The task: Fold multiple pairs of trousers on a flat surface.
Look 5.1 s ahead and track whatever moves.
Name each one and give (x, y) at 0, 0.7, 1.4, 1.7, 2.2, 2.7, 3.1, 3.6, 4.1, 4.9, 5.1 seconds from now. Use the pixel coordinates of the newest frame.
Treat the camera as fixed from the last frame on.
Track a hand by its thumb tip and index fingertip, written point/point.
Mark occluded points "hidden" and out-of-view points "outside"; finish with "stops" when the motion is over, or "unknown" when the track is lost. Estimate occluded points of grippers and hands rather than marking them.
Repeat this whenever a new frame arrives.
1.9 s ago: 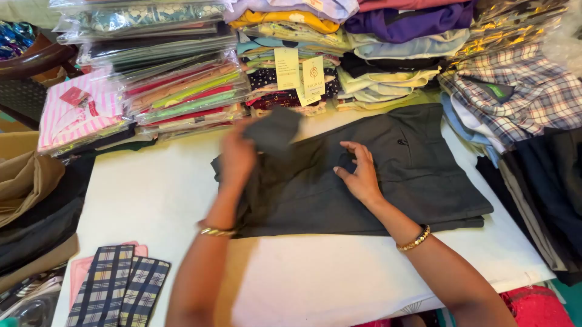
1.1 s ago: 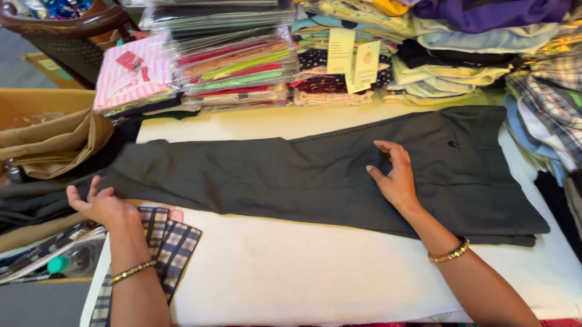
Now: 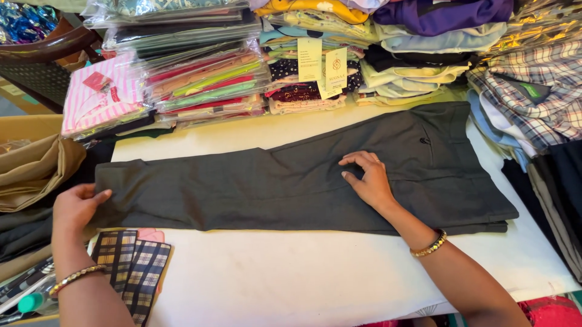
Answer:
dark grey trousers: (305, 186) (305, 186) (306, 186) (307, 185) (311, 186) (317, 184) (322, 184) (320, 183) (317, 182) (308, 185) (307, 185)
left hand: (110, 191)/(100, 190) (116, 187)/(98, 179) (127, 201)/(119, 195) (128, 190)/(112, 179) (130, 206)/(126, 194) (265, 169)/(255, 153) (274, 185)/(265, 155) (283, 189)/(278, 152) (289, 173)/(295, 161) (116, 194)/(106, 197) (100, 202)/(85, 199)
right hand: (345, 174)/(344, 164) (345, 176)/(343, 167) (345, 177)/(343, 169) (346, 176)/(344, 169) (346, 177)/(345, 170) (344, 180)/(341, 171) (340, 184)/(337, 175) (339, 184)/(336, 175) (339, 185)/(335, 176) (336, 188)/(333, 179) (335, 188)/(332, 180)

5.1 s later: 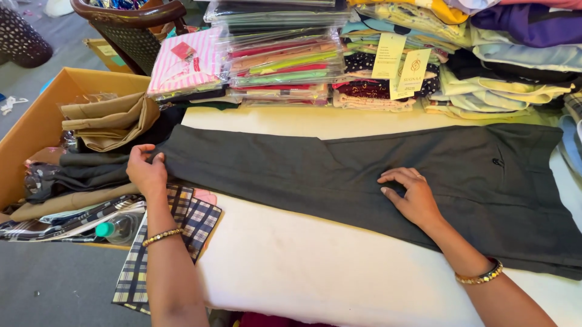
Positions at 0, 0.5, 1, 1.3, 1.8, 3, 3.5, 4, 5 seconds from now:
dark grey trousers: (350, 182) (350, 181) (347, 178) (347, 180) (341, 180) (353, 178) (351, 175) (371, 176) (429, 169)
left hand: (162, 155)/(150, 149) (178, 154)/(163, 159) (167, 152)/(151, 153) (172, 158)/(161, 161) (167, 163)/(155, 166) (150, 159)/(152, 148) (155, 161)/(156, 152) (210, 116)/(213, 100) (440, 224)/(457, 210)
right hand: (383, 190)/(381, 181) (382, 192)/(381, 183) (385, 188)/(383, 179) (367, 153)/(363, 146) (355, 138)/(360, 136) (434, 142)/(440, 137) (443, 129)/(447, 108) (521, 152)/(526, 141) (554, 241)/(542, 204)

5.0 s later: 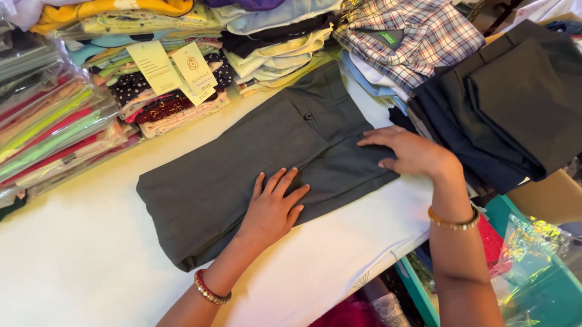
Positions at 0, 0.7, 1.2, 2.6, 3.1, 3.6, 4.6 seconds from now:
dark grey trousers: (268, 163) (262, 169) (277, 164) (278, 177) (279, 172) (273, 173) (234, 195)
left hand: (301, 208)/(307, 187) (265, 237)/(273, 202) (213, 243)/(214, 203) (199, 262)/(208, 216) (196, 224)/(177, 193) (182, 210)/(171, 172) (208, 226)/(199, 193)
right hand: (380, 168)/(359, 144) (347, 160)/(344, 140) (309, 144)/(310, 109) (355, 159)/(355, 152) (373, 152)/(375, 146) (301, 212)/(288, 173) (300, 187)/(298, 151)

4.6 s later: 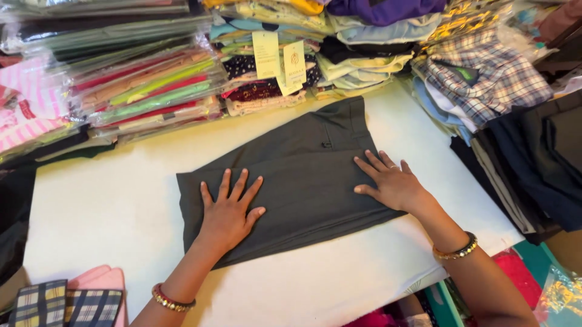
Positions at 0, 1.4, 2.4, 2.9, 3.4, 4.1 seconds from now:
dark grey trousers: (291, 186) (292, 190) (295, 194) (293, 193) (280, 183) (287, 187)
left hand: (264, 209)/(260, 177) (250, 187)/(243, 162) (249, 186)/(242, 163) (247, 185)/(240, 161) (338, 205)/(343, 188) (375, 214)/(380, 194)
right hand: (354, 191)/(356, 158) (349, 120)/(349, 96) (350, 112)/(356, 106) (348, 113)/(352, 109) (346, 137)/(347, 111) (348, 133)/(346, 117)

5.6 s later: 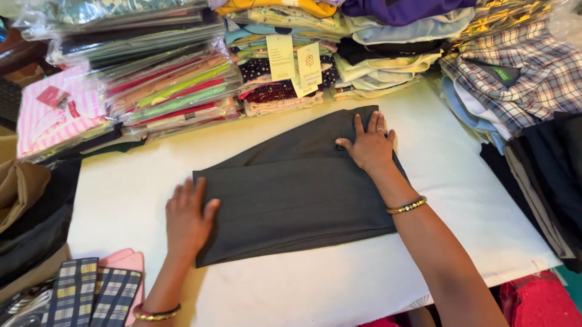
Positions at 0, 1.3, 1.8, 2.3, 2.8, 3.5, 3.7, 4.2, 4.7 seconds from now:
dark grey trousers: (300, 191) (343, 178) (351, 184) (352, 185) (356, 184) (351, 183) (353, 184) (353, 179) (344, 186)
left hand: (222, 205)/(206, 179) (373, 168)/(357, 156) (348, 191)/(347, 162) (343, 184)/(338, 156) (349, 198)/(346, 170) (334, 185)/(323, 151) (316, 185)/(287, 157) (328, 214)/(301, 179) (298, 212)/(286, 169)
right hand: (337, 140)/(359, 114) (367, 132)/(369, 117) (371, 155)/(373, 132) (377, 177)/(381, 143) (386, 181)/(389, 151) (387, 225)/(382, 205) (395, 191)/(403, 166) (385, 186)/(398, 152) (377, 180)/(392, 141)

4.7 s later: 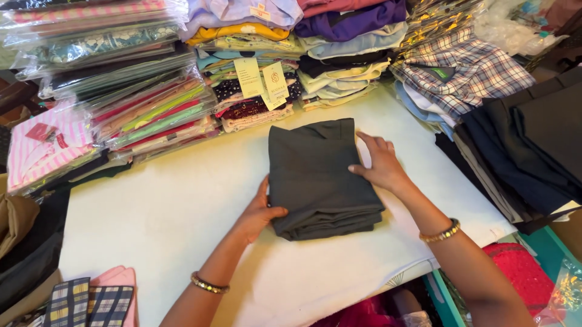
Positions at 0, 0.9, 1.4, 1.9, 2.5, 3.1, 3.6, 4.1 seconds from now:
dark grey trousers: (321, 180) (287, 172) (357, 131) outside (557, 107) (522, 117) (480, 104) hidden
left hand: (283, 209)/(269, 173) (286, 203)/(274, 197) (331, 182)/(305, 147) outside/(534, 64) (581, 111)/outside (476, 165)/(494, 137) (72, 246)/(44, 234) (22, 278)/(8, 290)
right hand: (350, 171)/(358, 136) (318, 152)/(322, 131) (406, 108)/(436, 69) unknown

